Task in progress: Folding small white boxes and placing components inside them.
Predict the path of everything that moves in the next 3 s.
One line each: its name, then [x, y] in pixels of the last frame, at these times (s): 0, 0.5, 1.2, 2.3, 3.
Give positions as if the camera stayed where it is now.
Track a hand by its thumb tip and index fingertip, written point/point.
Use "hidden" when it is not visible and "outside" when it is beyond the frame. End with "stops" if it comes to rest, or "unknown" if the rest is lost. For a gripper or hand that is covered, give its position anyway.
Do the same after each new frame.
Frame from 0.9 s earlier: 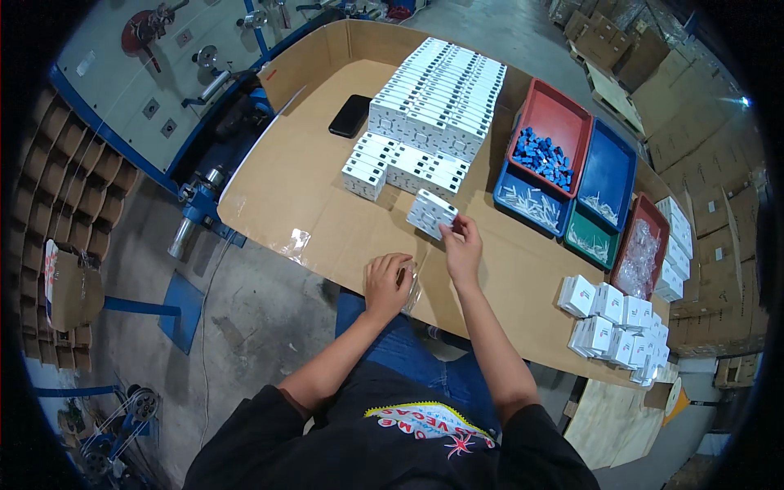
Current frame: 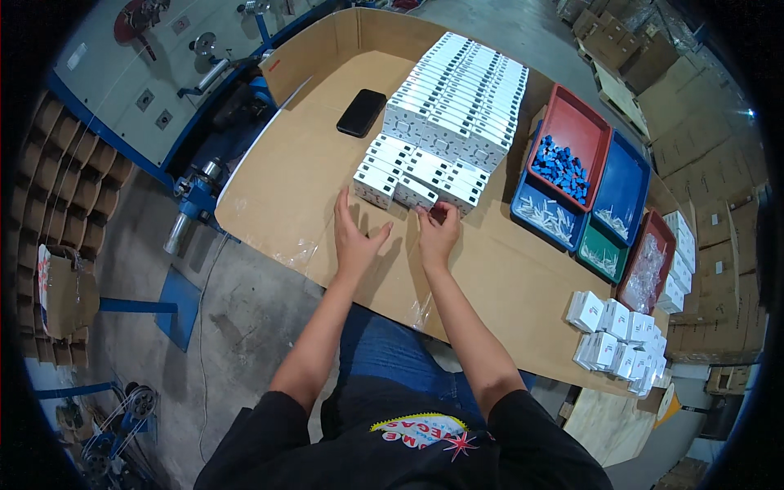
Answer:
single small white box: [589, 310] [589, 310] [589, 310] [587, 311] [554, 367]
left hand: [386, 224]/[346, 190] [389, 205]/[351, 173] [385, 212]/[337, 177] [418, 348]/[408, 338] [482, 396]/[501, 345]
right hand: [421, 207]/[435, 205] [418, 205]/[432, 204] [420, 209]/[432, 209] [580, 312]/[594, 286] [519, 377]/[562, 331]

